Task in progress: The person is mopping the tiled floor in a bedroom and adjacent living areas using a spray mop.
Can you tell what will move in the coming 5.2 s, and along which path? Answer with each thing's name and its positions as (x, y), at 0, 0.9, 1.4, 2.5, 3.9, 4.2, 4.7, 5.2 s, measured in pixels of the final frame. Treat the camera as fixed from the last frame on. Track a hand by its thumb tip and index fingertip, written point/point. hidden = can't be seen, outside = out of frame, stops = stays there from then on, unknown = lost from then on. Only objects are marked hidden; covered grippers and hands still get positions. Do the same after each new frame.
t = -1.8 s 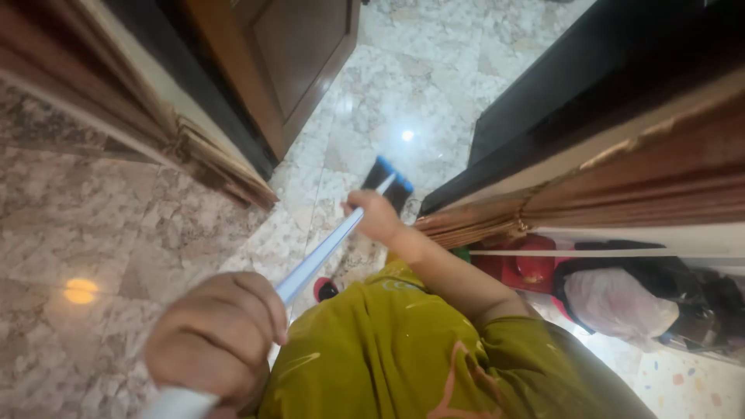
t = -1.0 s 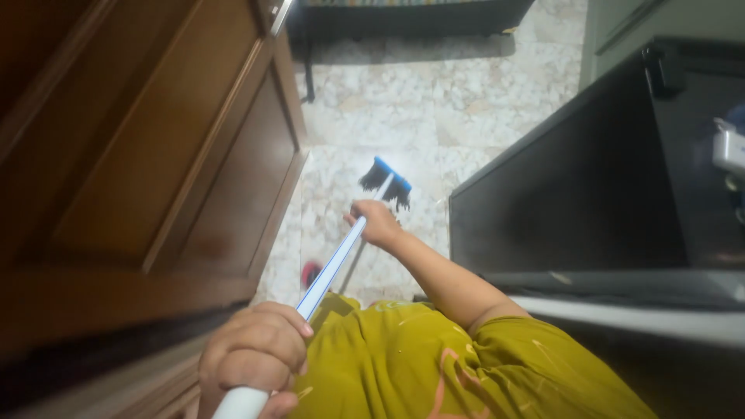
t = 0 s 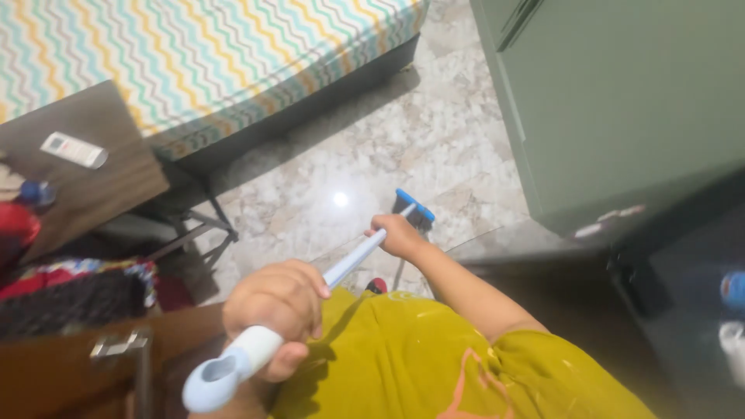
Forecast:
blue-handled mop with dark strings: (375, 240) (455, 19) outside outside outside outside outside outside
left hand: (307, 350)/(295, 339) outside outside outside outside outside outside outside
right hand: (366, 231)/(377, 231) (436, 73)/(442, 81) outside outside outside outside outside outside

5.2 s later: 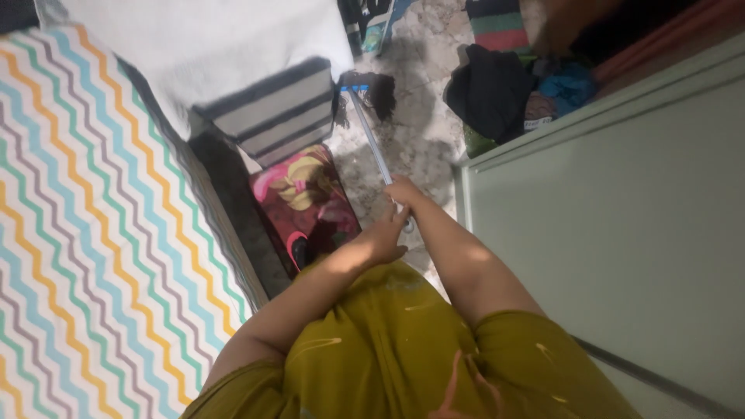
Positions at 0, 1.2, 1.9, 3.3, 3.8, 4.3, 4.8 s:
blue-handled mop with dark strings: (375, 149) (427, 58) (449, 29) (399, 173) (446, 172) (421, 234) (443, 282)
left hand: (404, 251)/(406, 204) (455, 120)/(442, 114) (460, 87)/(457, 79) (403, 230)/(403, 225) (454, 237)/(453, 233) (470, 305)/(467, 307) (489, 371)/(486, 371)
right hand: (387, 191)/(383, 185) (409, 98)/(413, 99) (423, 78)/(429, 81) (372, 201)/(381, 205) (422, 206)/(428, 207) (411, 267)/(420, 267) (429, 309)/(440, 311)

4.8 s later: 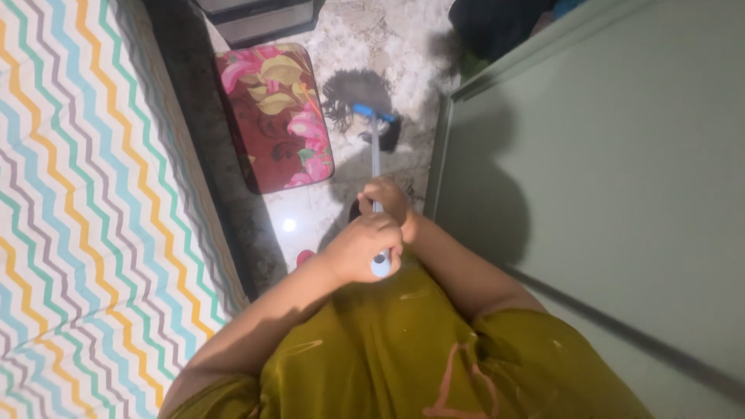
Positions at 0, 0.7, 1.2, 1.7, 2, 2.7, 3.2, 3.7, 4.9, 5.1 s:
blue-handled mop with dark strings: (376, 161) (372, 246) (371, 299) (369, 334) (361, 347) outside outside outside outside outside
left hand: (397, 252)/(392, 249) (374, 351)/(369, 348) (378, 410)/(372, 407) outside outside outside outside outside outside outside
right hand: (361, 199)/(372, 202) (367, 262)/(372, 272) (355, 322)/(360, 322) (362, 328)/(366, 331) (355, 345)/(359, 347) outside outside outside outside outside

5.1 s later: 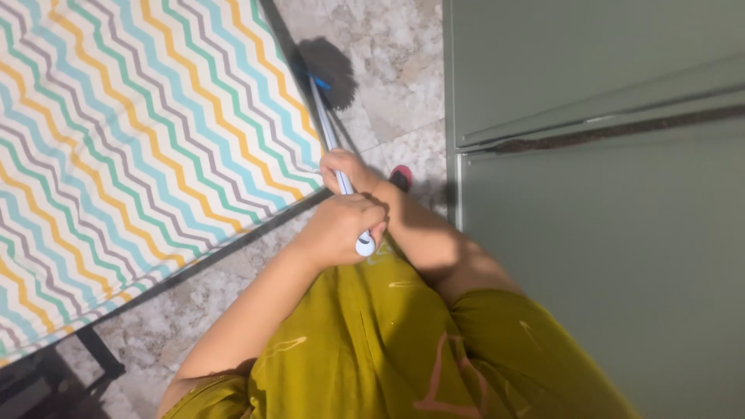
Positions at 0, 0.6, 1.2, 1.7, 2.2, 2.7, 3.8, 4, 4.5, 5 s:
blue-handled mop with dark strings: (327, 134) (384, 197) (444, 311) (446, 339) (384, 283) (254, 369) outside (417, 396) outside outside
left hand: (380, 229)/(376, 225) (393, 288)/(383, 287) (440, 410)/(435, 408) outside (374, 403)/(372, 400) outside outside outside outside outside
right hand: (325, 169)/(326, 171) (356, 221)/(362, 218) (397, 312)/(401, 314) (404, 325)/(407, 324) (352, 293)/(354, 296) (229, 374)/(234, 361) (379, 380)/(382, 383) (376, 365)/(376, 368) (370, 399)/(375, 405) (332, 386)/(333, 395)

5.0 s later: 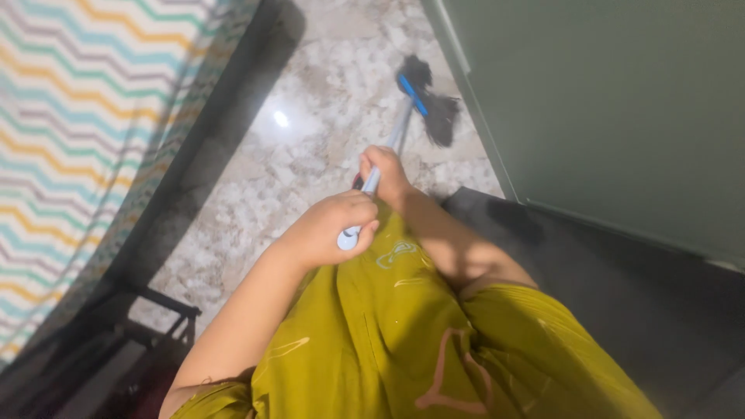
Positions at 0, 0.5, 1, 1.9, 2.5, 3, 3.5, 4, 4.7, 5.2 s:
blue-handled mop with dark strings: (395, 136) (148, 302) (89, 388) (234, 278) (348, 279) (392, 309) (390, 340) (286, 379) outside outside
left hand: (373, 231)/(363, 228) (203, 407)/(188, 416) outside (211, 412)/(200, 418) (337, 392)/(321, 397) (352, 399)/(339, 402) outside outside outside outside
right hand: (366, 155)/(372, 165) (186, 320)/(194, 315) (147, 391)/(158, 381) (226, 286)/(231, 295) (326, 273)/(331, 287) (348, 298)/(350, 301) (351, 322)/(360, 326) (278, 369)/(289, 367) outside outside

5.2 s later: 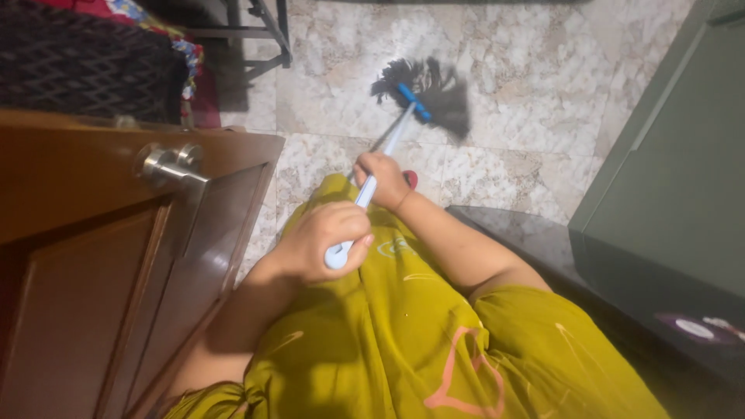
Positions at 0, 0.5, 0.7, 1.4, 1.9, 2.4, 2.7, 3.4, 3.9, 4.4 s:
blue-handled mop with dark strings: (392, 141) (253, 135) (287, 131) (430, 177) (464, 243) (393, 224) (381, 264) (280, 292) (350, 323) (375, 389)
left hand: (366, 241)/(356, 240) (332, 233)/(326, 234) (324, 243)/(312, 243) (394, 269)/(388, 268) (428, 332)/(420, 330) (393, 333)/(387, 337) (347, 372)/(339, 374) (245, 413)/(234, 417) outside outside
right hand: (358, 167)/(363, 169) (260, 175)/(267, 174) (271, 181)/(276, 178) (377, 190)/(384, 195) (413, 236)/(416, 239) (356, 227)/(360, 228) (341, 258)/(350, 262) (267, 289)/(268, 287) (323, 306)/(325, 307) (349, 347)/(351, 348)

